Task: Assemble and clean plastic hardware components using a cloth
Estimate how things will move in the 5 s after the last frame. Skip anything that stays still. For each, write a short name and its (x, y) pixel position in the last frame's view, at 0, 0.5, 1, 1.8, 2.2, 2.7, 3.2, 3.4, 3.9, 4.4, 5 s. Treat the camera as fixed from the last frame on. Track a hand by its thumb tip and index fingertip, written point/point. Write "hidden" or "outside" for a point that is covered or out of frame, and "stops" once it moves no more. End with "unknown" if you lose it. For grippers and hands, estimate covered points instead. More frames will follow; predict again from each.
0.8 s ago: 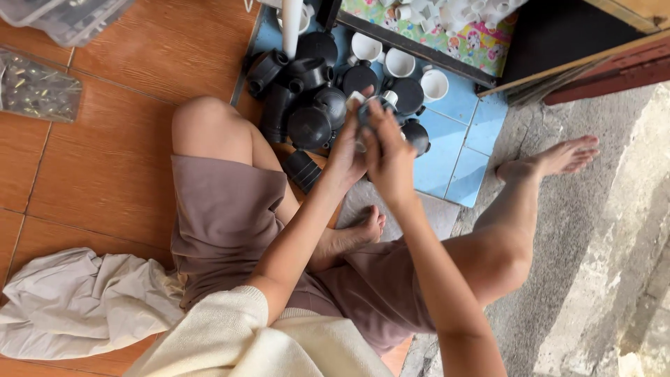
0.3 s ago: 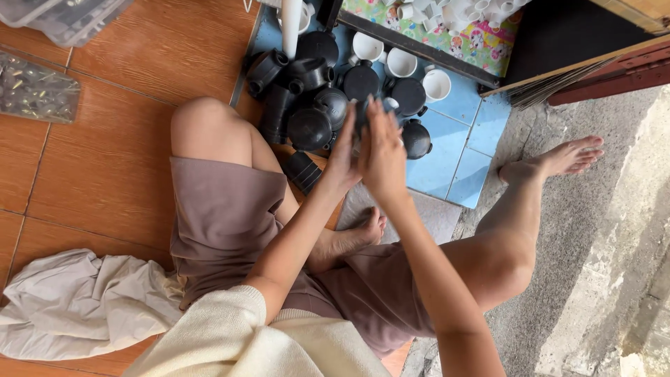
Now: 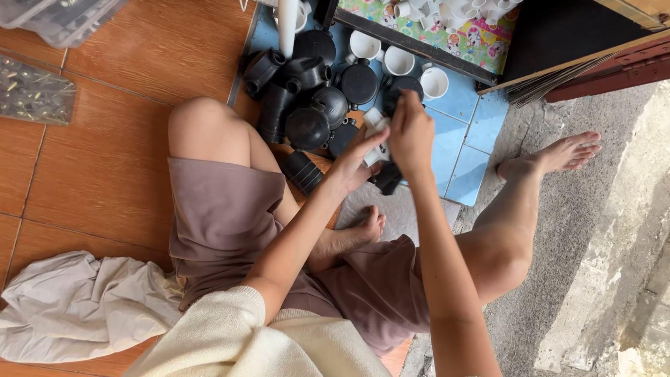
white plastic junction box: (376, 136) (389, 141) (388, 144) (376, 136) (356, 122) (358, 113) (368, 115) (364, 116) (359, 118) (374, 130) (375, 140)
dark gray cleaning cloth: (392, 173) (407, 168) (420, 158) (410, 147) (349, 110) (339, 117) (405, 82) (342, 114) (367, 105) (422, 75) (403, 113)
left hand: (387, 131)/(387, 120) (383, 131)/(387, 123) (384, 139)/(395, 125) (367, 105)/(383, 112) (341, 89)/(362, 90) (332, 82)/(353, 82) (338, 91)/(369, 89) (337, 97)/(366, 101) (328, 95)/(361, 92) (343, 103)/(374, 92) (384, 140)/(377, 122)
right hand: (403, 104)/(397, 95) (401, 97)/(397, 114) (400, 91)/(418, 124) (400, 90)/(405, 110) (348, 119)/(344, 107) (342, 131)/(337, 106) (409, 90)/(409, 76) (351, 129)/(339, 102) (371, 113)/(368, 118) (430, 79)/(420, 64) (414, 85)/(412, 113)

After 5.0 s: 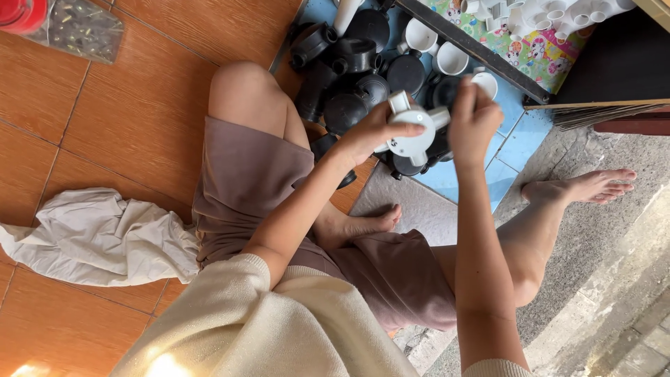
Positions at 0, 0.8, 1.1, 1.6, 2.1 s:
white plastic junction box: (412, 132) (410, 129) (398, 131) (412, 135) (403, 126)
dark gray cleaning cloth: (448, 110) (441, 126) (432, 116) (438, 167) (425, 123)
left hand: (423, 134)/(419, 114) (417, 145)/(415, 123) (414, 143)/(411, 119) (423, 153)/(420, 130) (411, 140)/(413, 117)
right hand: (467, 82)/(457, 111) (461, 77)/(447, 98) (439, 98)/(430, 121) (445, 108)/(453, 145) (438, 102)/(431, 112)

